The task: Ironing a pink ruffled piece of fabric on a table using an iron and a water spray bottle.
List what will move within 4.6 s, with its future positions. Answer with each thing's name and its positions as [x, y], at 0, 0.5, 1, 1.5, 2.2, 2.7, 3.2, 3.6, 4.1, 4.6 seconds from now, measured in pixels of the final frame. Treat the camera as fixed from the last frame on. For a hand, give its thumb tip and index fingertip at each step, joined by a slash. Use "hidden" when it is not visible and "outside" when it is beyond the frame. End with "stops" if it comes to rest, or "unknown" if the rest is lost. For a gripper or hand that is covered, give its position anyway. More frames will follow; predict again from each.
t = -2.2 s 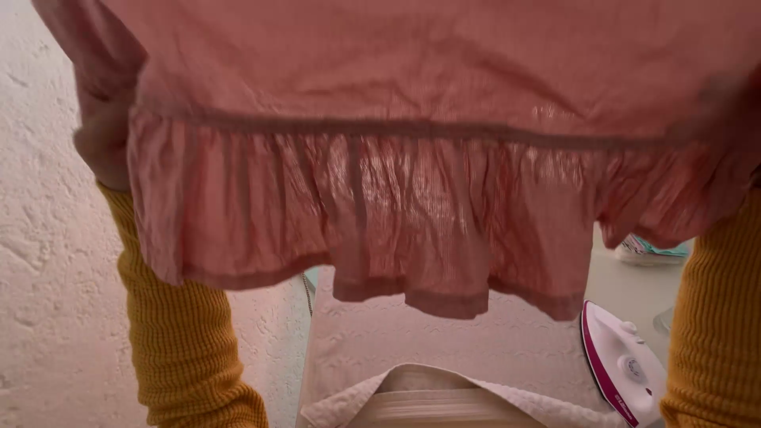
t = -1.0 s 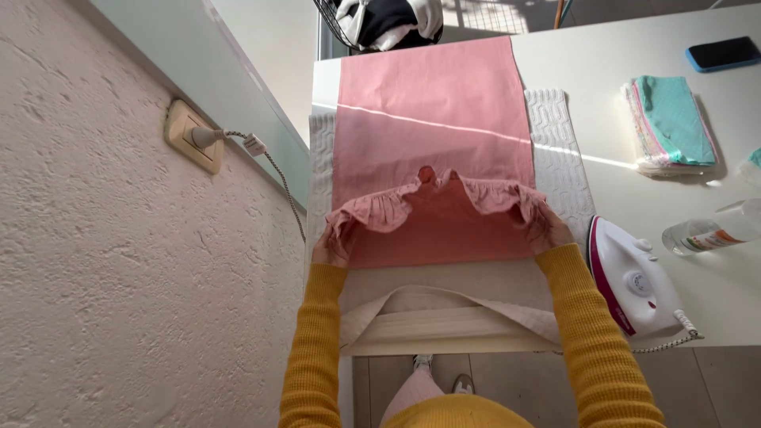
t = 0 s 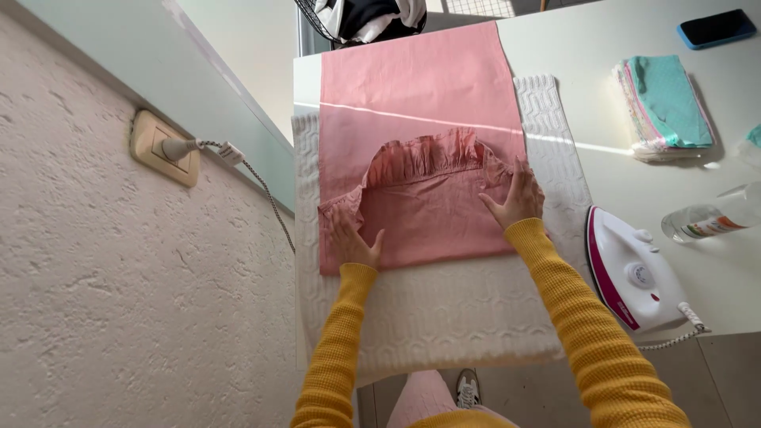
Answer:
pink ruffled fabric: [419, 160] [437, 184] [459, 235] [438, 194] stops
white and magenta iron: [634, 271] [634, 271] [634, 271] [634, 271] [678, 282] outside outside outside outside outside
clear spray bottle: [713, 219] [713, 219] [713, 219] [713, 219] [713, 219] [713, 219] [713, 219] [713, 219] [679, 231] [624, 381]
left hand: [383, 229]/[343, 205] [332, 311]/[343, 300] outside [386, 388]/[396, 374] [413, 304]/[430, 300] [636, 254]/[654, 241] [652, 323]/[654, 286] [715, 291]/[741, 270] [705, 260]/[696, 215] outside/[593, 370]
right hand: [481, 194]/[517, 156] [607, 302]/[595, 289] outside [693, 389]/[695, 368] [686, 304]/[711, 289] outside outside [751, 358]/outside [755, 379]/outside [607, 355]/[609, 334]

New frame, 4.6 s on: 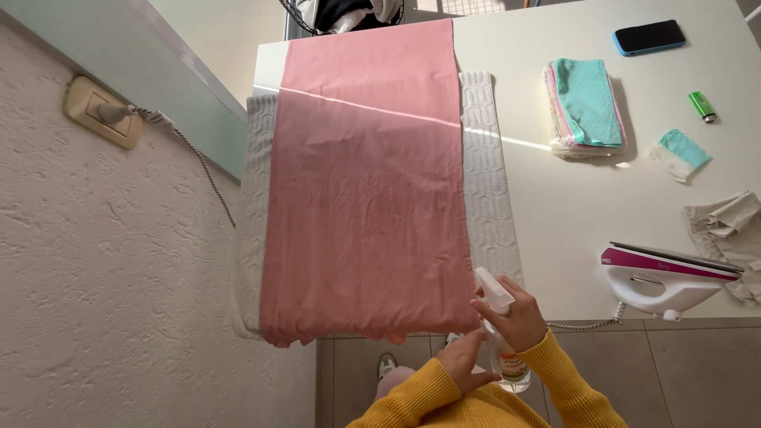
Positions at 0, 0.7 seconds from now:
clear spray bottle: [504, 336] [403, 370]
left hand: [498, 377]/[481, 329] outside/[327, 424]
right hand: [473, 303]/[480, 287] [380, 331]/[399, 321]

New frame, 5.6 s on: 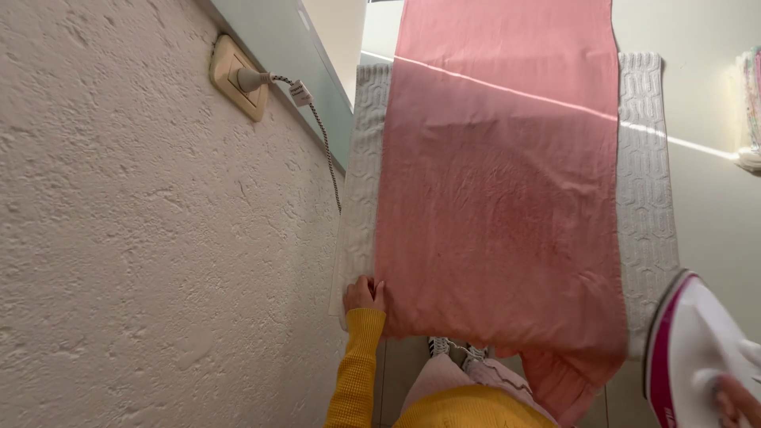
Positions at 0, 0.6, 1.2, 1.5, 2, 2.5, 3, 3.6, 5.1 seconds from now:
pink ruffled fabric: [502, 178] [505, 184] [492, 178] [494, 176] [497, 176] [500, 183] [483, 186] [493, 191] [493, 191]
white and magenta iron: hidden [488, 270] [445, 235] [409, 241] [408, 207] [415, 214] [529, 225] [560, 241] [397, 276]
left hand: [384, 285]/[371, 286] [372, 293]/[361, 286] [370, 301]/[359, 291] [366, 299]/[358, 290] [369, 303]/[361, 294] [370, 306]/[364, 295] [382, 252]/[371, 241] [380, 206]/[371, 194] [332, 327]/[330, 318]

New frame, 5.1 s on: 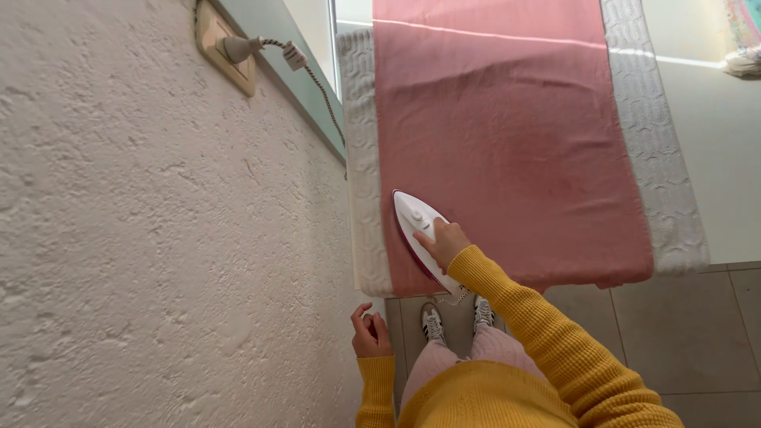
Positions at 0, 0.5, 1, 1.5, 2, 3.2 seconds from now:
white and magenta iron: [426, 240] [393, 259] [539, 175] [665, 150] [668, 158] [739, 131]
left hand: [375, 313]/[368, 305] [384, 326]/[382, 315] [398, 342]/[396, 343] [501, 265]/[502, 261] [535, 232]/[524, 194] [511, 149]/[518, 117]
right hand: [416, 234]/[438, 239] [386, 246]/[408, 249] [555, 215]/[547, 202] [640, 188]/[655, 165] [634, 195]/[652, 177] [664, 135]/[623, 112]

